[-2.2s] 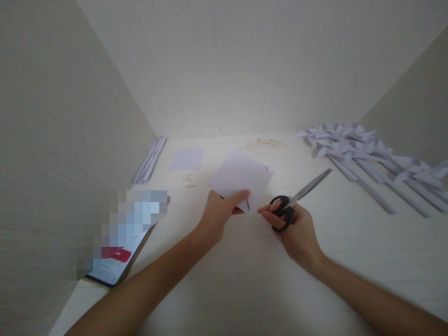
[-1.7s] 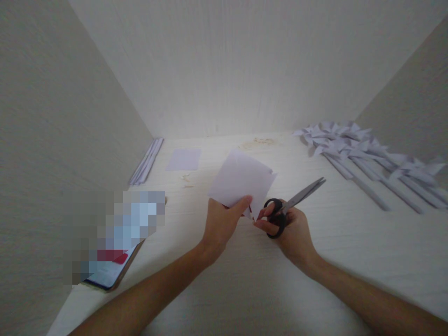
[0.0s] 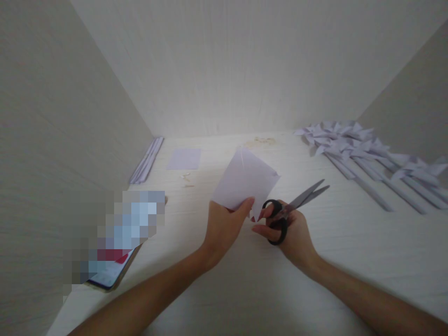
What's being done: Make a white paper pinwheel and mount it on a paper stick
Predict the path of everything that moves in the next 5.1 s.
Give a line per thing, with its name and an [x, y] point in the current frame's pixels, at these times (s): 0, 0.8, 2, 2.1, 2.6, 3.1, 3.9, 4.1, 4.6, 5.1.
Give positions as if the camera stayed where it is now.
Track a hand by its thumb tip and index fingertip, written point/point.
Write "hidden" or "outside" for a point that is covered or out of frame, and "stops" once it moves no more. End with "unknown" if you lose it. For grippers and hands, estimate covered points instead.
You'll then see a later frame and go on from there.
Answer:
white paper square with corner slits: [245, 183] [249, 184] [247, 195] [245, 195] [245, 194] [208, 166] [212, 169] [213, 170] [212, 170] [227, 174]
black-handled scissors: [288, 209] [297, 205] [293, 203] [292, 203] [289, 201] [261, 214] [257, 219] [257, 219] [257, 218] [277, 196]
left hand: [252, 197]/[251, 199] [257, 202]/[254, 197] [254, 205]/[251, 196] [255, 205]/[253, 199] [258, 207]/[257, 206] [226, 171]/[225, 168] [230, 174]/[228, 169] [231, 176]/[229, 173] [230, 176]/[228, 172] [244, 186]/[242, 184]
right hand: [253, 228]/[265, 219] [259, 218]/[272, 214] [260, 216]/[272, 217] [260, 216]/[272, 216] [258, 213]/[269, 216] [252, 227]/[265, 240] [248, 233]/[266, 246] [247, 233]/[265, 246] [248, 230]/[267, 244] [263, 207]/[262, 221]

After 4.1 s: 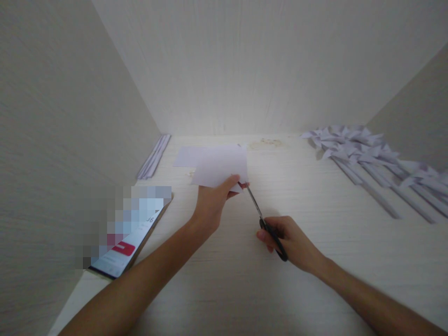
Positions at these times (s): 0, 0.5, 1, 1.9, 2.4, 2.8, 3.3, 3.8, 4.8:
white paper square with corner slits: [221, 168] [220, 168] [235, 173] [259, 200] [243, 181] [249, 187] [248, 190] [243, 193] [250, 195]
black-handled scissors: [262, 219] [262, 218] [284, 197] [305, 188] [313, 189] [289, 203] [287, 203] [290, 204] [294, 202]
left hand: [239, 175]/[237, 172] [238, 175]/[236, 171] [252, 185]/[249, 183] [255, 209]/[258, 203] [257, 195]/[257, 189] [265, 200]/[260, 190] [263, 200]/[259, 194] [259, 199]/[255, 196] [266, 206]/[264, 200]
right hand: [253, 232]/[270, 246] [254, 229]/[272, 244] [269, 207]/[268, 221] [280, 198]/[285, 197] [287, 193]/[290, 198] [260, 219]/[271, 219] [261, 219]/[271, 219] [261, 225]/[271, 217] [263, 217]/[275, 217]

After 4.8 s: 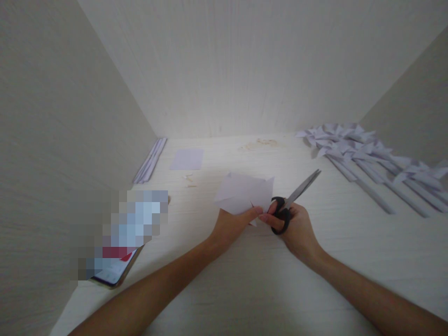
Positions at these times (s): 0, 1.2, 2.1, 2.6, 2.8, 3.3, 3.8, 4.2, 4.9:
white paper square with corner slits: [246, 196] [215, 171] [217, 173] [231, 180] [246, 190] [253, 189] [257, 204] [240, 181] [248, 188]
black-handled scissors: [289, 202] [254, 218] [255, 218] [279, 195] [289, 191] [298, 191] [303, 187] [294, 195] [290, 212]
left hand: [262, 206]/[260, 200] [231, 173]/[226, 170] [232, 176]/[230, 174] [248, 187]/[244, 189] [260, 203]/[255, 194] [239, 179]/[243, 185] [260, 217]/[263, 202] [248, 188]/[246, 179] [257, 196]/[255, 191]
right hand: [259, 217]/[271, 217] [249, 233]/[264, 248] [250, 227]/[265, 246] [268, 205]/[266, 216] [272, 200]/[272, 203] [272, 201]/[278, 200] [278, 196]/[283, 194] [268, 203]/[272, 203] [256, 220]/[265, 217]

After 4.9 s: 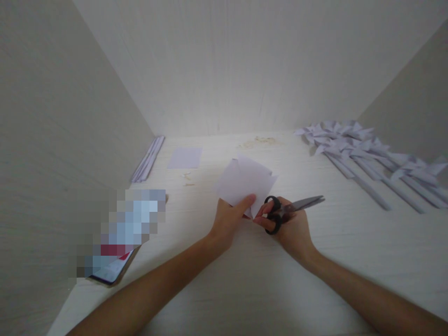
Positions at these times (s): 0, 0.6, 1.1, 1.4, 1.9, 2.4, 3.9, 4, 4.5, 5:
white paper square with corner slits: [245, 186] [247, 186] [249, 186] [247, 186] [247, 187] [247, 189] [209, 163] stops
black-handled scissors: [287, 209] [286, 205] [287, 203] [284, 202] [284, 202] [285, 200] [250, 215] stops
left hand: [254, 194]/[252, 189] [257, 197]/[254, 198] [258, 199]/[254, 200] [257, 197]/[253, 199] [257, 197]/[254, 199] [256, 198]/[250, 209] [229, 169]/[230, 172] stops
right hand: [254, 218]/[262, 215] [255, 215]/[268, 214] [257, 212]/[268, 213] [256, 212]/[267, 212] [255, 214]/[267, 212] [257, 212]/[267, 210] [245, 229]/[261, 241] stops

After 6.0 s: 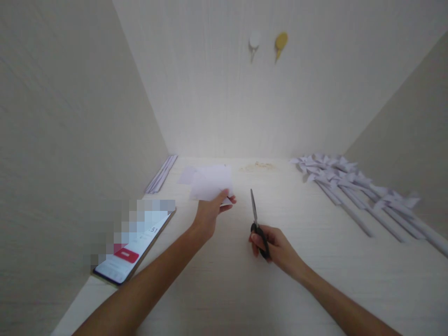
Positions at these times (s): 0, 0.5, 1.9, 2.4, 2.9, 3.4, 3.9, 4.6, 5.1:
white paper square with corner slits: [213, 184] [193, 242] hidden [224, 212] [232, 206] [223, 198] [232, 201] [225, 198] [230, 196]
black-handled scissors: [255, 222] [258, 191] [238, 165] stops
left hand: [229, 190]/[230, 192] [219, 247]/[218, 256] unknown
right hand: [250, 234]/[252, 243] [265, 201]/[268, 204] [251, 170]/[251, 166] [260, 197]/[257, 203] [251, 209]/[253, 220] [258, 203]/[260, 202] [249, 209]/[248, 223] [243, 215]/[242, 219] [248, 211]/[248, 215]

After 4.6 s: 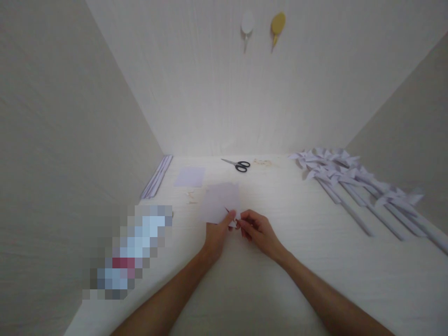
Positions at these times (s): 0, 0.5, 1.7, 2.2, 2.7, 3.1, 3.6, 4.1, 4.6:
white paper square with corner slits: [221, 203] [226, 202] [234, 212] [237, 213] [238, 213] [238, 214] stops
left hand: [234, 211]/[231, 215] [219, 205]/[219, 199] [235, 218]/[233, 218] [238, 219]/[235, 220] [239, 220]/[237, 222] [238, 216]/[236, 221] [239, 216]/[238, 221] [240, 220]/[237, 230] [240, 216]/[235, 228]
right hand: [239, 221]/[239, 225] [244, 216]/[245, 220] [242, 219]/[244, 220] [243, 216]/[245, 218] [242, 214]/[245, 217] [242, 215]/[244, 217] [253, 206]/[257, 207] [260, 203]/[259, 205] [248, 218]/[243, 216]

